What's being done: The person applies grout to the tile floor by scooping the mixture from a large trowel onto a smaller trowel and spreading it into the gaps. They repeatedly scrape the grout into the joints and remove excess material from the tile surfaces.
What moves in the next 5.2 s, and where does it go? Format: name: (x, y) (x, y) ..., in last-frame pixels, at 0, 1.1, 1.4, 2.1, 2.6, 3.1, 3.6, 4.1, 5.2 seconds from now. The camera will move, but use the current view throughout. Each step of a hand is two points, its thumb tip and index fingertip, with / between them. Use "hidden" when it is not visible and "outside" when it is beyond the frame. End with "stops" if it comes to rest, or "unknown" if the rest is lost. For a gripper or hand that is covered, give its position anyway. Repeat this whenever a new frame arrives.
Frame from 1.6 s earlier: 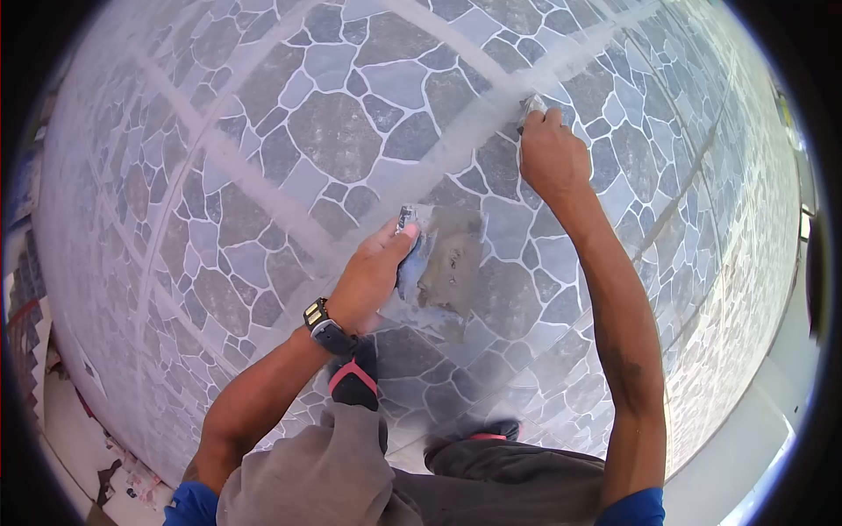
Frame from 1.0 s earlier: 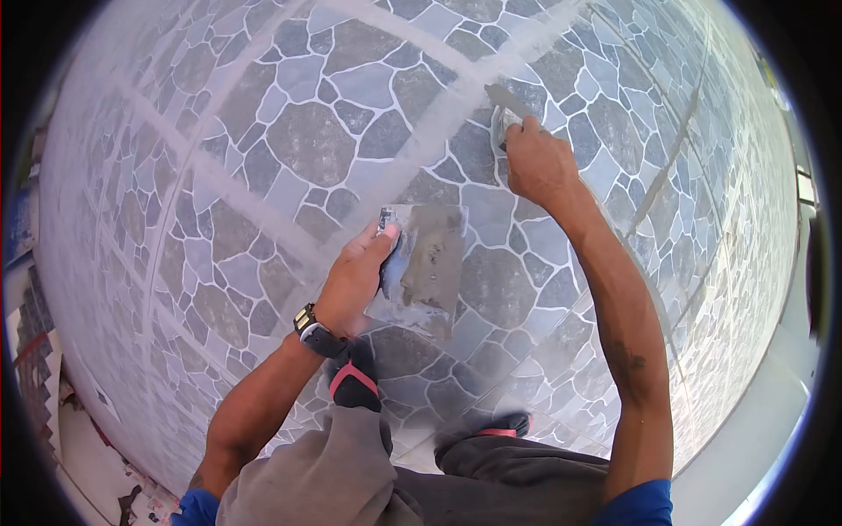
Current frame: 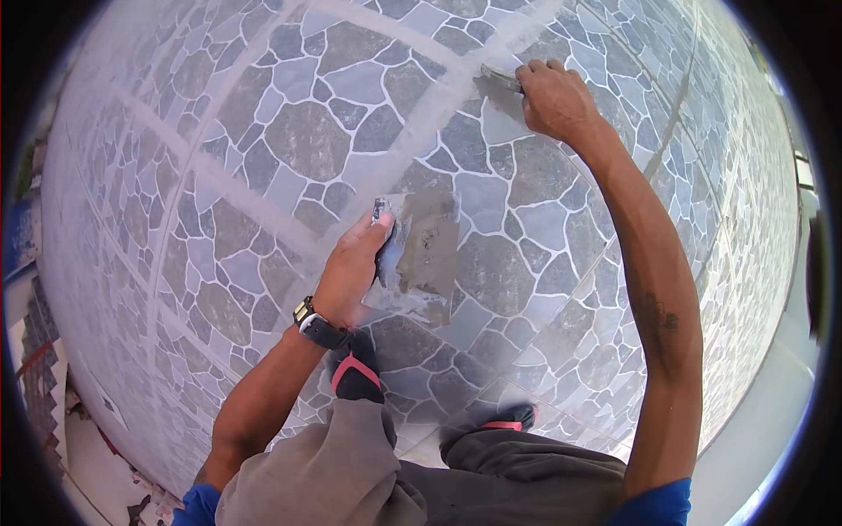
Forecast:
large metal trowel with grout: (413, 255) (431, 256) (436, 257) (456, 232) (485, 245) (484, 254) (474, 256) (473, 262) (476, 271)
small metal scraper trowel: (504, 82) (568, 136) (574, 147) (577, 207) (542, 274) (610, 195) (572, 171) (588, 167) (638, 221)
left hand: (386, 214)/(409, 209) (400, 218)/(421, 212) (408, 215)/(429, 212) (434, 191)/(449, 190) (472, 202)/(479, 202) (470, 210)/(478, 213) (457, 212)/(465, 214) (454, 219)/(466, 218) (460, 228)/(472, 227)
right hand: (537, 95)/(530, 83) (568, 164)/(576, 152) (577, 167)/(585, 154) (607, 239)/(589, 203) (587, 299)/(558, 274) (617, 227)/(623, 213) (568, 203)/(574, 194) (592, 186)/(599, 180) (637, 229)/(644, 228)

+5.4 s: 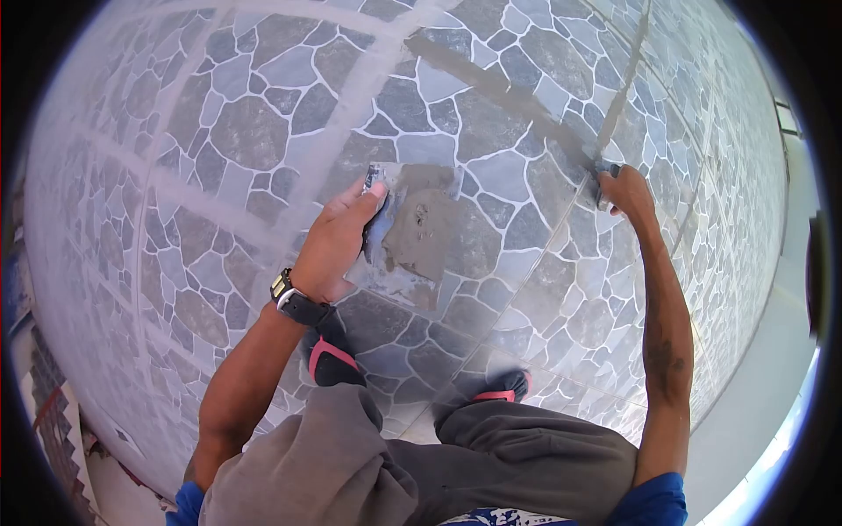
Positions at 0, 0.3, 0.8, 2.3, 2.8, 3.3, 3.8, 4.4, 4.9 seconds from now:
large metal trowel with grout: (410, 231) (399, 230) (344, 270) (504, 331) (486, 339) (483, 335) (495, 330) stops
small metal scraper trowel: (606, 178) (517, 98) (452, 60) (590, 326) (588, 195) (602, 202) (575, 228) (556, 261) (596, 172)
left hand: (379, 186)/(402, 182) (367, 188)/(386, 185) (303, 241)/(323, 226) (496, 308)/(501, 287) (470, 319)/(471, 289) (467, 308)/(471, 283) (480, 306)/(482, 283) (478, 304)/(476, 280) (477, 300)/(473, 276)
right hand: (602, 169)/(615, 188) (505, 88)/(518, 100) (486, 57)/(470, 62) (600, 347)/(597, 317) (594, 219)/(592, 194) (614, 221)/(606, 196) (587, 248)/(576, 227) (565, 285)/(557, 261) (597, 177)/(606, 173)

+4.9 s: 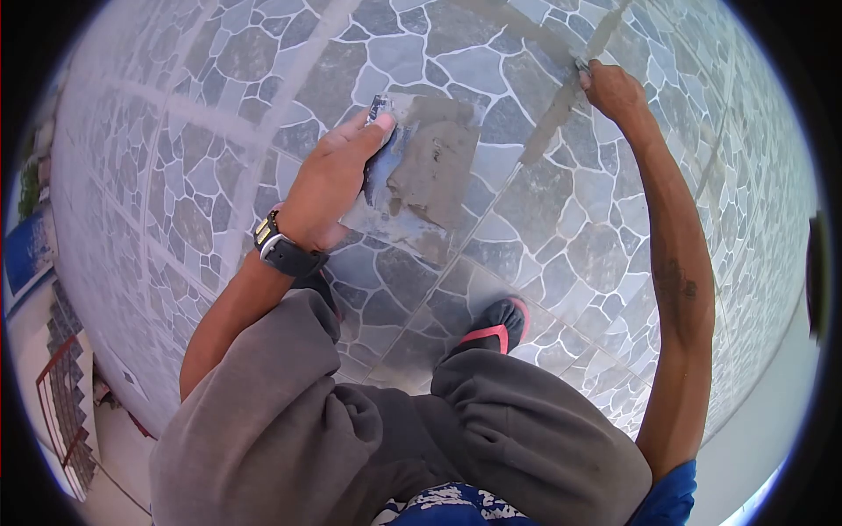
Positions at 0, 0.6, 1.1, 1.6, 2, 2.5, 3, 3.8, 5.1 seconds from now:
large metal trowel with grout: (422, 170) (422, 171) (419, 171) (415, 169) (418, 170) (419, 169) (419, 174) (413, 175) (293, 233)
small metal scraper trowel: (583, 70) (475, 237) (536, 220) (523, 199) (497, 218) (535, 191) (486, 217) (494, 257) (461, 262)
left hand: (387, 118)/(404, 118) (391, 121)/(408, 118) (381, 122)/(402, 123) (382, 121)/(402, 124) (386, 125)/(406, 128) (389, 118)/(409, 122) (386, 126)/(405, 129) (385, 139)/(397, 134) (256, 205)/(275, 192)
right hand: (583, 73)/(595, 72) (483, 252)/(489, 234) (547, 240)/(544, 204) (539, 231)/(523, 196) (515, 245)/(498, 216) (552, 216)/(536, 190) (506, 241)/(488, 215) (504, 283)/(495, 255) (482, 260)/(463, 239)

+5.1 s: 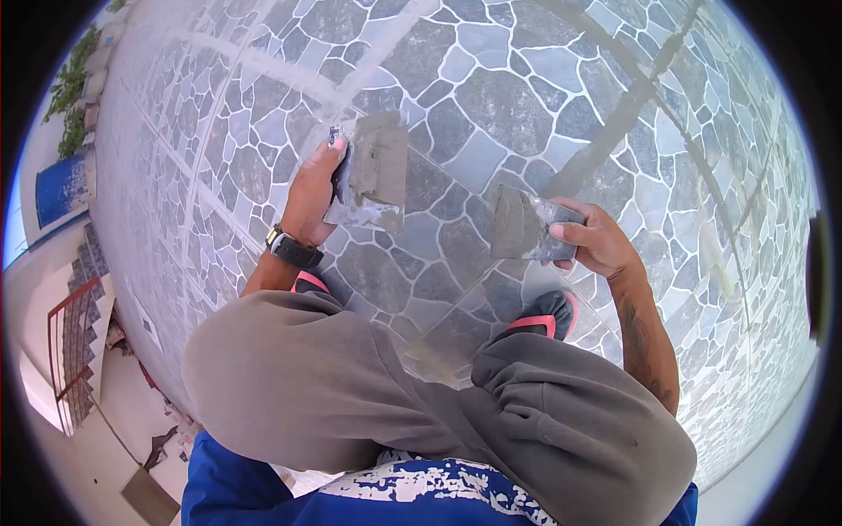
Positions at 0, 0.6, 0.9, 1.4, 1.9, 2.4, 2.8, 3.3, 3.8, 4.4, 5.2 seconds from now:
large metal trowel with grout: (370, 174) (335, 153) (350, 176) (346, 190) (346, 184) (338, 172) (332, 156) (322, 138) (320, 136) (289, 130) (281, 130)
small metal scraper trowel: (533, 227) (490, 179) (493, 234) (495, 228) (485, 237) (462, 202) (442, 203) (422, 176) (523, 228) (397, 178) (419, 174)
left hand: (339, 137)/(359, 132) (317, 125)/(337, 123) (340, 146)/(359, 150) (336, 160)/(355, 163) (333, 150)/(354, 156) (323, 140)/(348, 142) (312, 127)/(338, 130) (303, 108)/(323, 112) (299, 104)/(324, 112) (269, 116)/(289, 101) (263, 127)/(279, 97)
right hand: (556, 226)/(536, 208) (509, 175)/(506, 187) (527, 227)/(502, 241) (474, 240)/(503, 225) (463, 248)/(497, 232) (435, 215)/(469, 201) (416, 217)/(450, 200) (398, 190)/(436, 171) (514, 224)/(520, 250) (376, 191)/(417, 185) (393, 182)/(435, 186)

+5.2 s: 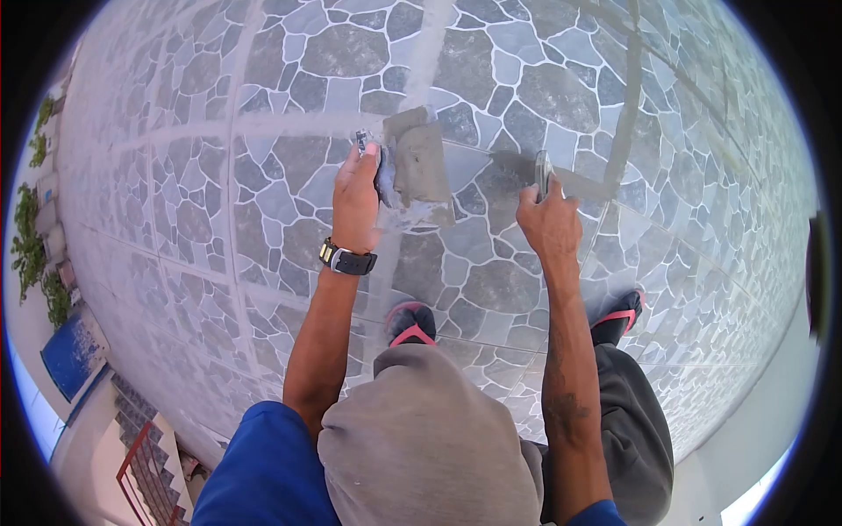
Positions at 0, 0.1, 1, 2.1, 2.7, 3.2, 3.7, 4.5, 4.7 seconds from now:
large metal trowel with grout: (410, 172) (405, 174) (353, 179) (340, 182) (331, 186) (363, 171) (477, 164) (519, 223) (537, 242)
small metal scraper trowel: (543, 175) (567, 175) (483, 152) (414, 149) (390, 119) (584, 190) (671, 238) (614, 211) (631, 245)
left hand: (391, 174)/(381, 137) (384, 179)/(375, 141) (307, 169)/(327, 158) (331, 207)/(300, 160) (299, 187)/(297, 160) (341, 191)/(323, 145) (443, 130)/(461, 130) (503, 194)/(505, 183) (519, 217)/(519, 207)
right hand: (529, 190)/(555, 180) (552, 181)/(567, 185) (482, 192)/(487, 176) (413, 190)/(418, 180) (398, 148)/(396, 138) (606, 214)/(592, 192) (684, 260)/(674, 236) (621, 238)/(617, 216) (638, 255)/(631, 243)

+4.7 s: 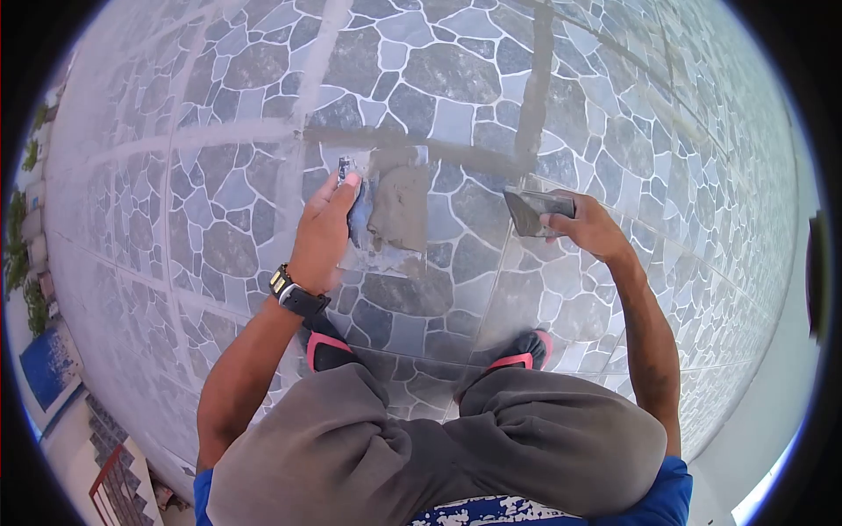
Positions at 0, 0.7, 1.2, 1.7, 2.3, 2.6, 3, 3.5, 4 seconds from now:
large metal trowel with grout: (388, 210) (487, 233) (495, 219) (460, 169) (432, 192) (432, 194) (448, 203) (468, 224) (475, 234)
small metal scraper trowel: (538, 213) (593, 267) (562, 258) (593, 216) (542, 193) (548, 189) (569, 211) (598, 216) (627, 215)
left hand: (353, 181)/(366, 176) (497, 177)/(491, 179) (519, 165)/(503, 161) (456, 118)/(458, 132) (421, 143)/(425, 150) (418, 144)/(419, 150) (439, 156)/(426, 148) (467, 175)/(468, 180) (482, 182)/(487, 186)
right hand: (548, 223)/(541, 212) (613, 299)/(608, 268) (596, 292)/(569, 266) (613, 247)/(599, 220) (557, 215)/(551, 208) (553, 215)/(548, 206) (584, 235)/(581, 209) (598, 242)/(599, 218) (630, 244)/(631, 218)

